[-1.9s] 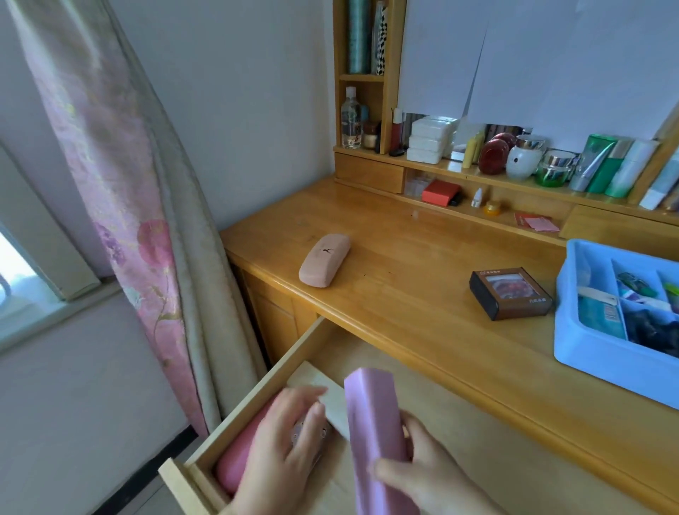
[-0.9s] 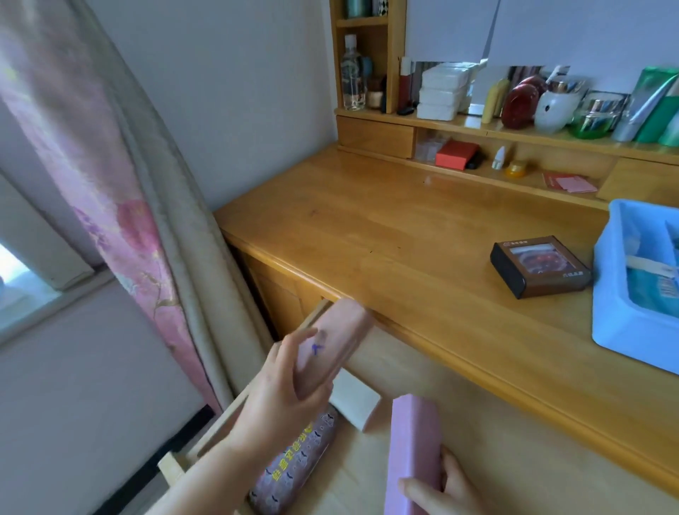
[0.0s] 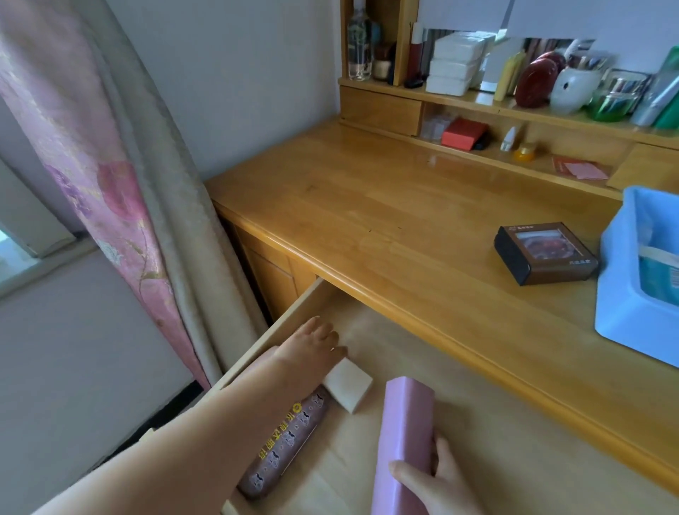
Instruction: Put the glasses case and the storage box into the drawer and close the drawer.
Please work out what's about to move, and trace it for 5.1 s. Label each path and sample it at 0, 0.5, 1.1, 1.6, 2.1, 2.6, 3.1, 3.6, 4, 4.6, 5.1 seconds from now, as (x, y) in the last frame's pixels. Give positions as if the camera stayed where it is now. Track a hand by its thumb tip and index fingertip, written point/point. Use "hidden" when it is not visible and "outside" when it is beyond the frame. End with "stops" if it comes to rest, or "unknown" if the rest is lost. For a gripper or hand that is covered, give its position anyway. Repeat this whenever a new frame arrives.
purple glasses case: (404, 451) (432, 456) (318, 471) (323, 470) (364, 414) (355, 353) (321, 359) (331, 368) stops
white glasses case: (337, 374) (365, 394) (284, 424) (288, 419) (289, 422) (290, 420) (293, 419) (294, 431) stops
small brown box with window: (545, 253) (545, 253) (545, 253) (545, 253) (545, 253) (545, 253) (545, 253) (545, 253) (553, 250) (610, 417) outside
left hand: (319, 359)/(343, 340) (362, 421)/(350, 370) (290, 452)/(288, 402) outside/(311, 438) (274, 499)/(309, 450) outside/(298, 429) (276, 507)/(306, 425) (438, 375)/(429, 320) (547, 289)/(524, 213) (592, 469)/(525, 341) (274, 480)/(266, 428)
right hand: (386, 466)/(421, 414) (412, 469)/(447, 424) (291, 467)/(344, 461) (296, 461)/(315, 485) (354, 418)/(382, 396) (383, 368)/(376, 338) (345, 382)/(334, 348) (640, 404)/(621, 390) (665, 426)/(656, 410) (586, 400)/(582, 384) (364, 510)/(384, 483)

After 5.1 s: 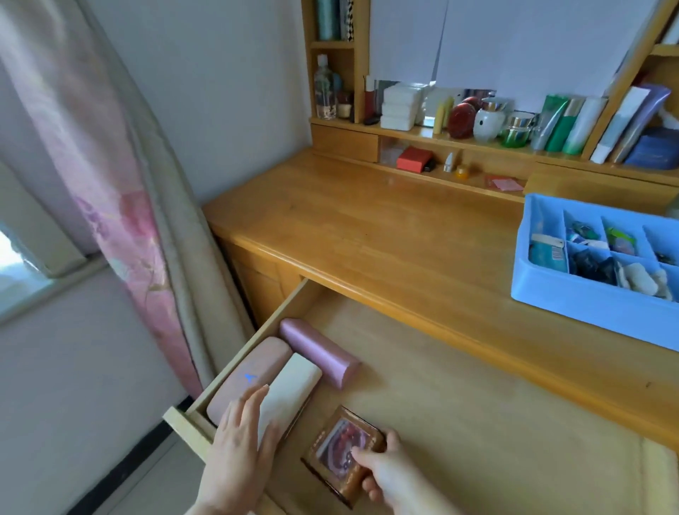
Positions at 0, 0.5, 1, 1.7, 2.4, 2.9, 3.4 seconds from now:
small brown box with window: (343, 452) (303, 452) (343, 477) stops
blue compartment storage box: (610, 268) (610, 268) (610, 268) (619, 275) (570, 341) (461, 509) (488, 473)
left hand: (279, 421)/(269, 394) (275, 422)/(272, 399) (354, 388)/(348, 380) (523, 235)/(532, 231) (453, 290)/(468, 298) unknown
right hand: (351, 453)/(366, 435) (321, 442)/(336, 420) (502, 376)/(492, 368) outside outside outside outside

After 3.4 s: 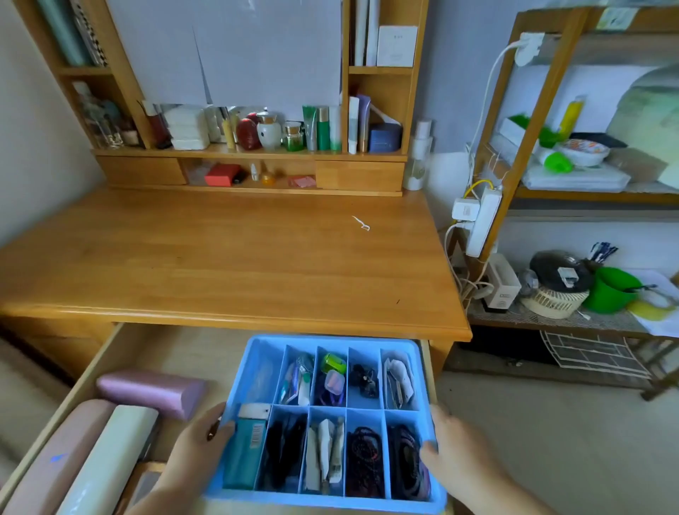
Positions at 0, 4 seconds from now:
blue compartment storage box: (327, 419) (329, 370)

